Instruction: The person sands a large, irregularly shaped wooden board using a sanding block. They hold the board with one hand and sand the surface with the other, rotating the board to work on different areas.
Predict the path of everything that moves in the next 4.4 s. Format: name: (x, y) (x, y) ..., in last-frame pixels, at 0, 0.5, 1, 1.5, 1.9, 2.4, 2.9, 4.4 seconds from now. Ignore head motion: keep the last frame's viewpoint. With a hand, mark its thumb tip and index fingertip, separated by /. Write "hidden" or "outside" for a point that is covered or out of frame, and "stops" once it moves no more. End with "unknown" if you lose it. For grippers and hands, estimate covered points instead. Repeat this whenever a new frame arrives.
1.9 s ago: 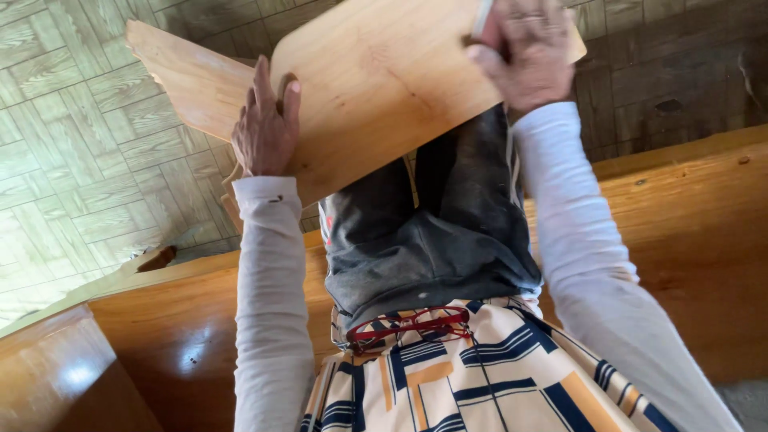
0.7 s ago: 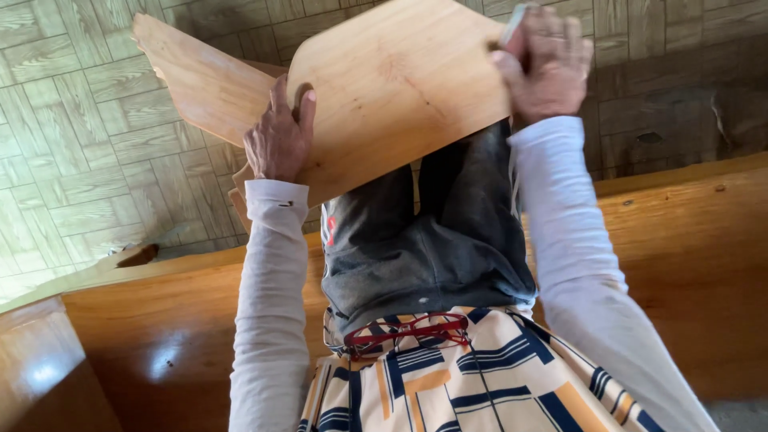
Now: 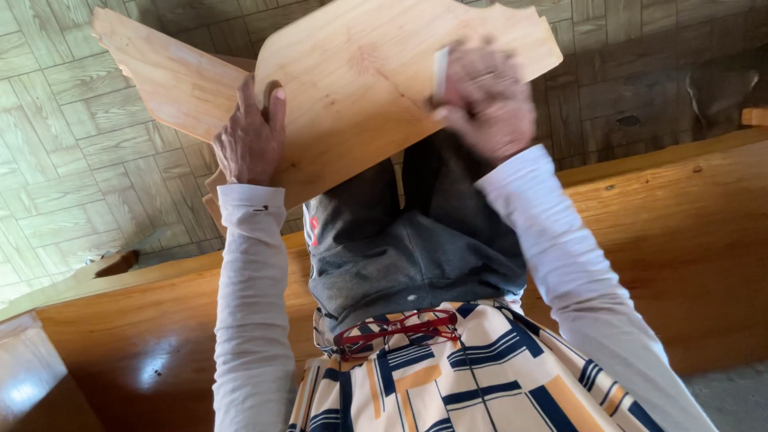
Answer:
large shaped wooden board: (366, 90) (364, 88) (362, 90) (372, 90) (383, 96) (376, 100) (377, 96) (374, 92)
reddish sanding block: (463, 76) (393, 44) (474, 24) (513, 29) outside (520, 28) (374, 19) (317, 41)
left hand: (279, 92)/(254, 77) (279, 95)/(254, 81) (284, 95)/(257, 83) (298, 103)/(263, 83) (307, 111)/(270, 91) (310, 110)/(271, 88) (306, 115)/(266, 94) (223, 162)/(234, 148)
right hand: (431, 119)/(444, 61) (360, 78)/(382, 17) (436, 34)/outside (472, 45)/(513, 2) (373, 9)/outside (484, 33)/outside (345, 56)/outside (303, 73)/(298, 21)

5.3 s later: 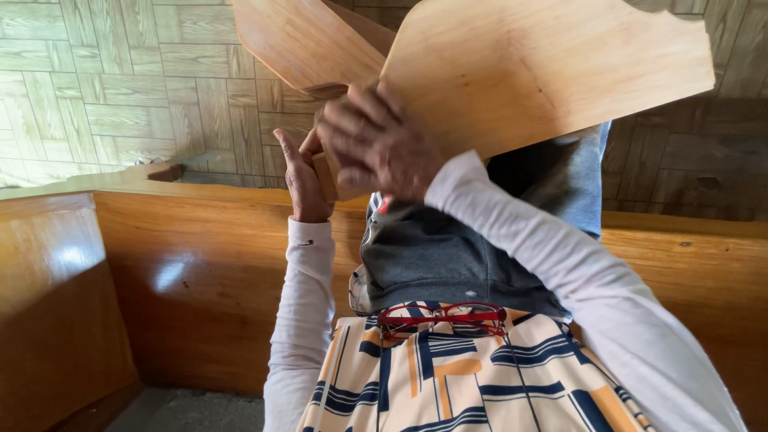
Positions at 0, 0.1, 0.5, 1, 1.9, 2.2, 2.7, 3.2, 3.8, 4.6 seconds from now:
large shaped wooden board: (510, 70) (510, 73) (511, 70) (512, 72) (506, 80) (517, 82) (508, 78) (510, 84) (498, 87) (499, 91)
reddish sanding block: (358, 134) (366, 164) (370, 124) (419, 99) (609, 102) (686, 75) (612, 126) outside outside (522, 91)
left hand: (277, 133)/(330, 115) (271, 138)/(329, 113) (265, 136)/(326, 106) (264, 139)/(316, 102) (503, 75)/(480, 20) (509, 35)/outside (499, 15)/outside (495, 16)/outside (486, 3)/outside outside/(435, 19)
right hand: (340, 180)/(321, 125) (346, 214)/(325, 165) (338, 173)/(326, 116) (389, 148)/(379, 90) (559, 122)/(591, 68) (637, 93)/(674, 41) (573, 164)/(593, 104) outside outside (510, 103)/(501, 90)

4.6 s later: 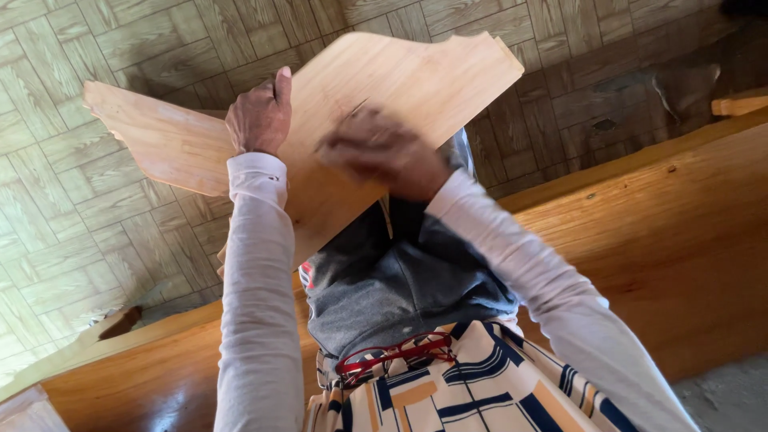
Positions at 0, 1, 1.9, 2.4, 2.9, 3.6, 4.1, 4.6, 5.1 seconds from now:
large shaped wooden board: (362, 138) (368, 141) (347, 106) (340, 113) (344, 99) (337, 111) (332, 112) (336, 106) (317, 109)
reddish sanding block: (358, 142) (469, 90) (344, 57) (315, 91) (277, 80) (366, 19) (370, 36) (347, 55) (412, 45)
left hand: (285, 70)/(282, 104) (291, 83)/(283, 117) (256, 27)/(232, 67) (216, 56)/(219, 99) (194, 80)/(221, 81) (250, 109)/(236, 104) (237, 100)/(226, 109) (232, 87)/(225, 95) (210, 72)/(210, 90)
right hand: (353, 154)/(340, 148) (441, 116)/(446, 84) (332, 105)/(324, 49) (308, 139)/(291, 93) (263, 131)/(245, 77) (349, 81)/(341, 15) (356, 64)/(360, 9) (340, 55)/(345, 34) (404, 53)/(400, 25)

